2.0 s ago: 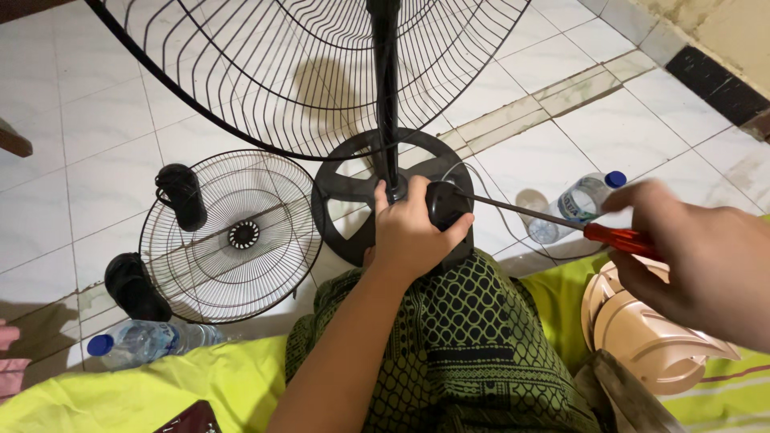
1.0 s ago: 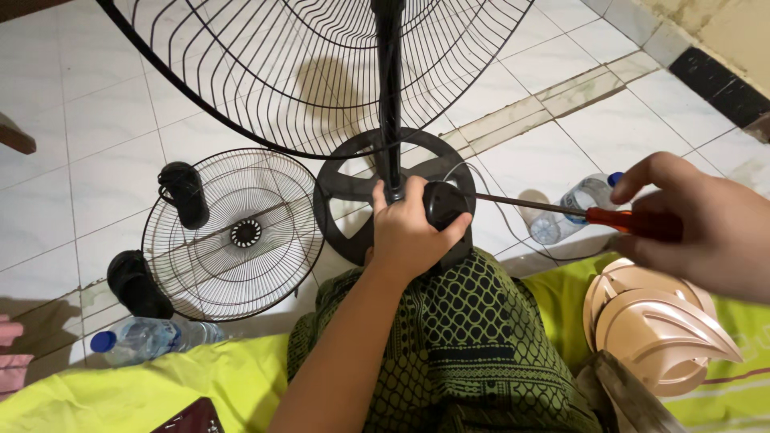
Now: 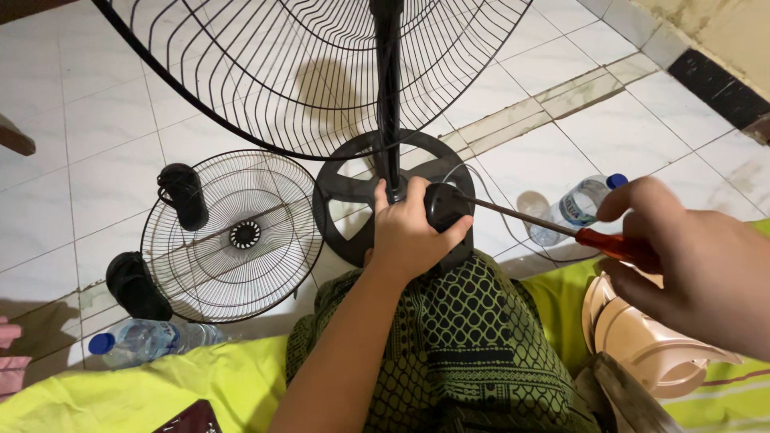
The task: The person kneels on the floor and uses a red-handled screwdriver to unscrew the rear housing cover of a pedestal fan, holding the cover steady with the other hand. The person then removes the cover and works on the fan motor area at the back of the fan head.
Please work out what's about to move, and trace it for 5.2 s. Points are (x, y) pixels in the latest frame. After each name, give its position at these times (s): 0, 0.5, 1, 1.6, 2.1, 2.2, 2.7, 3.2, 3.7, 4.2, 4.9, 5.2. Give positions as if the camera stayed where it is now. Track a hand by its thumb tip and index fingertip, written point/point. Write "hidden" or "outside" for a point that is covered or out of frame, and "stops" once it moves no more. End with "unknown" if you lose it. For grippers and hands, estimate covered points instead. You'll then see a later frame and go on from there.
red-handled screwdriver: (570, 233) (566, 219) (578, 214) (625, 163) (468, 153) (462, 161) (423, 185) (423, 181) (425, 180) (429, 180) (469, 175) (471, 172)
black plastic fan housing with cover: (445, 215) (446, 214) (446, 215) (429, 212) (411, 209) (402, 215) (369, 209) (371, 194) (369, 211) (368, 220) (401, 212) (401, 212)
left hand: (467, 221)/(431, 191) (466, 220)/(433, 188) (466, 218)/(432, 188) (448, 216)/(417, 171) (419, 206)/(362, 154) (403, 216)/(338, 173) (285, 282)/(260, 258) (185, 404)/(178, 416) (193, 402)/(184, 409) (173, 392)/(171, 401) (359, 248)/(354, 236) (359, 245)/(352, 232)
right hand: (613, 266)/(611, 228) (609, 252)/(607, 209) (596, 225)/(612, 225) (606, 214)/(614, 214) (434, 215)/(461, 198) (427, 219)/(452, 204) (393, 223)/(394, 198) (393, 211)/(416, 202) (390, 224)/(401, 202) (392, 230)/(408, 213) (433, 218)/(450, 207) (432, 218)/(452, 206)

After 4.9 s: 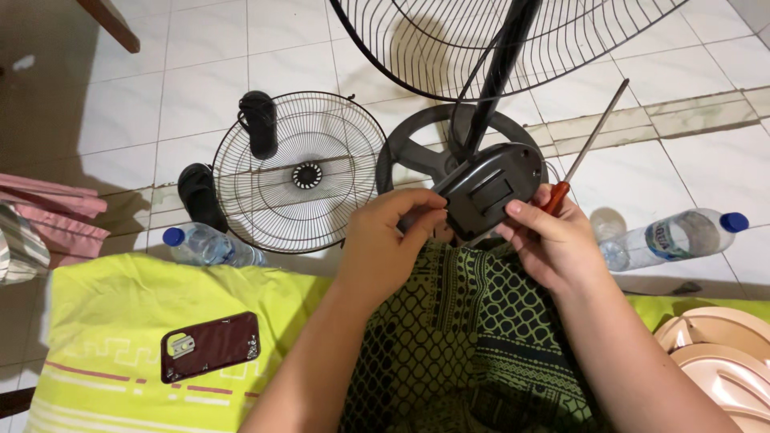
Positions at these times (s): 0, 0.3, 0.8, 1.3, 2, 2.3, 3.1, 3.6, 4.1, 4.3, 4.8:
red-handled screwdriver: (573, 171) (576, 168) (574, 168) (576, 159) (635, 112) (690, 201) (666, 266) (666, 264) (655, 257) (652, 263) (644, 260)
black plastic fan housing with cover: (488, 190) (489, 190) (488, 190) (490, 192) (545, 167) (524, 145) (514, 143) (514, 146) stops
left hand: (440, 214)/(438, 201) (441, 211)/(437, 196) (441, 211)/(437, 197) (437, 187)/(440, 193) (543, 134)/(562, 145) (516, 116)/(544, 118) (520, 124)/(530, 121) (526, 130)/(532, 121) (519, 128)/(523, 121) (515, 125)/(528, 124) (514, 127)/(527, 129)
right hand: (516, 206)/(538, 199) (515, 206)/(541, 199) (513, 207)/(537, 199) (521, 200)/(547, 193) (581, 168)/(595, 134) (699, 251)/(722, 220) (697, 297)/(702, 261) (688, 293)/(697, 255) (711, 326)/(702, 265) (691, 314)/(721, 274) (695, 316)/(716, 279)

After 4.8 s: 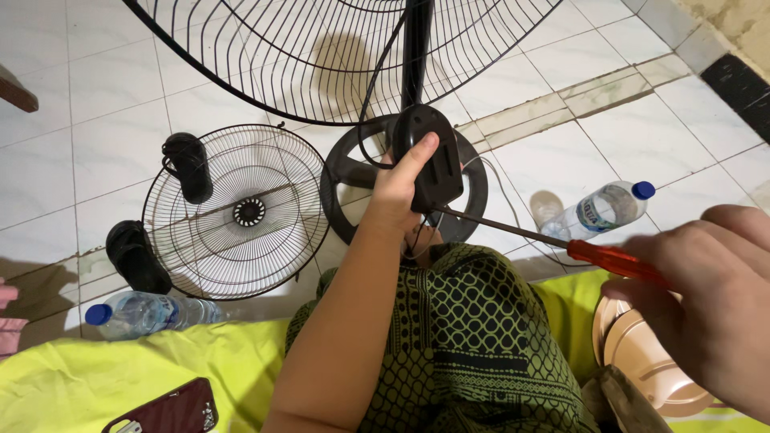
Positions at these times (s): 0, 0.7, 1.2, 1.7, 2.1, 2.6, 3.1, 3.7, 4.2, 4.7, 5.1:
red-handled screwdriver: (565, 245) (555, 248) (565, 236) (563, 238) (543, 249) (556, 226) (563, 227) (562, 238) (547, 231) (555, 219) (549, 228)
right hand: (617, 289)/(625, 253) (636, 308)/(587, 255) (607, 262)/(615, 213) (610, 267)/(623, 234) (620, 306)/(593, 266) (622, 269)/(616, 228) (615, 267)/(609, 225) (610, 258)/(597, 234) (644, 271)/(607, 228) (599, 243)/(625, 183) (621, 277)/(592, 236)

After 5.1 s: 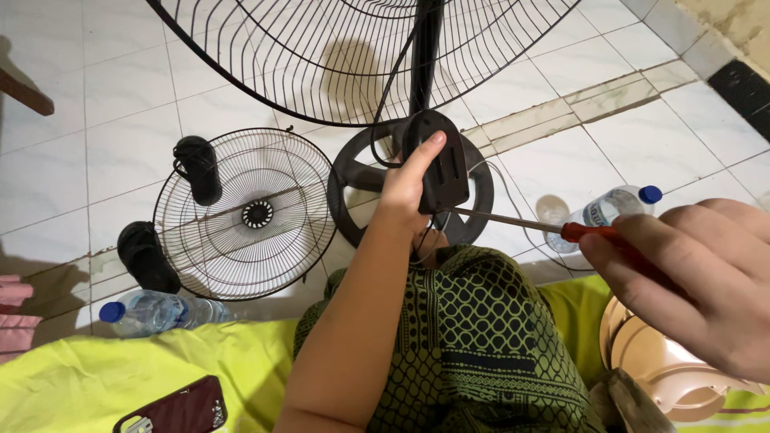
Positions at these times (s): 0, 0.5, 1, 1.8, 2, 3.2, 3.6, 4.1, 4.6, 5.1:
red-handled screwdriver: (557, 229) (562, 230) (563, 234) (556, 242) (561, 222) (550, 240) (546, 234) (551, 235) (549, 233) (544, 256)
black plastic fan housing with cover: (437, 161) (430, 159) (433, 160) (430, 157) (425, 157) (429, 160) (418, 158) (428, 162) (427, 164) (436, 161)
left hand: (439, 137)/(446, 139) (436, 136)/(438, 131) (443, 140)/(444, 133) (436, 139)/(435, 129) (432, 136)/(431, 128) (431, 140)/(435, 134) (429, 143)/(426, 133) (432, 139)/(434, 135) (443, 149)/(441, 139) (436, 140)/(446, 139)
right hand: (630, 278)/(600, 237) (614, 253)/(614, 225) (610, 261)/(606, 227) (605, 277)/(602, 241) (607, 242)/(602, 218) (624, 274)/(573, 228) (581, 240)/(570, 227) (622, 266)/(572, 222) (580, 245)/(580, 239) (619, 292)/(568, 242)

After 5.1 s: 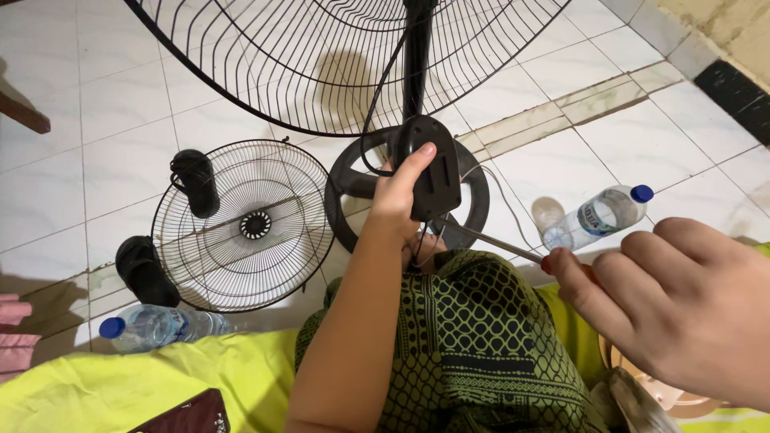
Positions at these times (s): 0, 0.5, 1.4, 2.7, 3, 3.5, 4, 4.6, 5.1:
red-handled screwdriver: (538, 259) (546, 244) (534, 151) (456, 175) (473, 174) (502, 156) (475, 205) (480, 206) (473, 215)
black plastic fan housing with cover: (430, 168) (424, 166) (428, 194) (406, 221) (418, 209) (433, 196) (432, 179) (437, 180) (430, 190)
left hand: (429, 148)/(439, 147) (434, 151)/(433, 141) (404, 171)/(431, 168) (372, 180)/(420, 190) (384, 177)/(426, 175) (384, 179)/(416, 181) (105, 399)/(106, 397) (212, 379)/(195, 394) (203, 382)/(194, 389)
right hand: (612, 291)/(560, 244) (557, 268)/(580, 253) (487, 173)/(495, 177) (437, 220)/(440, 211) (432, 220)/(453, 206) (458, 175)/(484, 189) (453, 169)/(458, 175) (459, 174)/(458, 174) (449, 182)/(479, 190)

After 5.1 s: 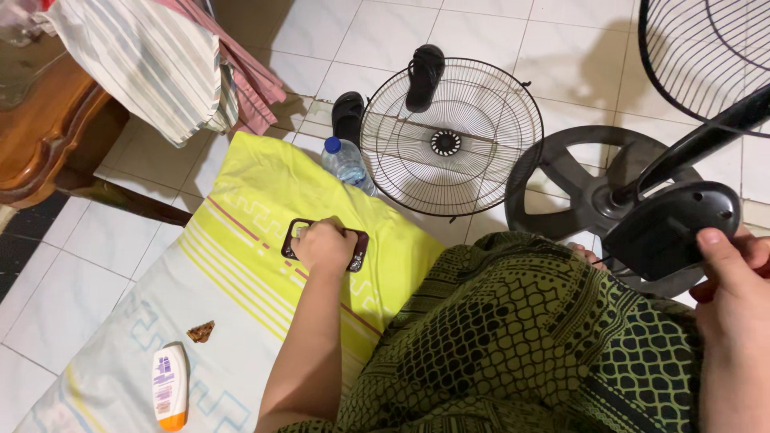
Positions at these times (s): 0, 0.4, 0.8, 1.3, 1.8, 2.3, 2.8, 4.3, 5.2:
red-handled screwdriver: (705, 290) outside outside outside (769, 260) outside (765, 259) outside outside
black plastic fan housing with cover: (671, 231) (663, 238) (668, 251) (658, 249) (640, 248) (640, 247) (638, 245) (681, 247) (677, 240)
left hand: (348, 235)/(340, 235) (421, 210)/(417, 197) (691, 221)/(687, 211) (677, 218)/(679, 218) (670, 211)/(672, 203) (694, 217)/(698, 202) (678, 213)/(674, 206) (699, 258)/(738, 220) (694, 266)/(719, 210)
right hand: (707, 239)/(741, 271) (706, 244)/(742, 272) (699, 253)/(731, 280) (681, 257)/(714, 284) (675, 257)/(710, 282) (679, 259)/(712, 283) (673, 257)/(708, 280) (746, 257)/outside outside

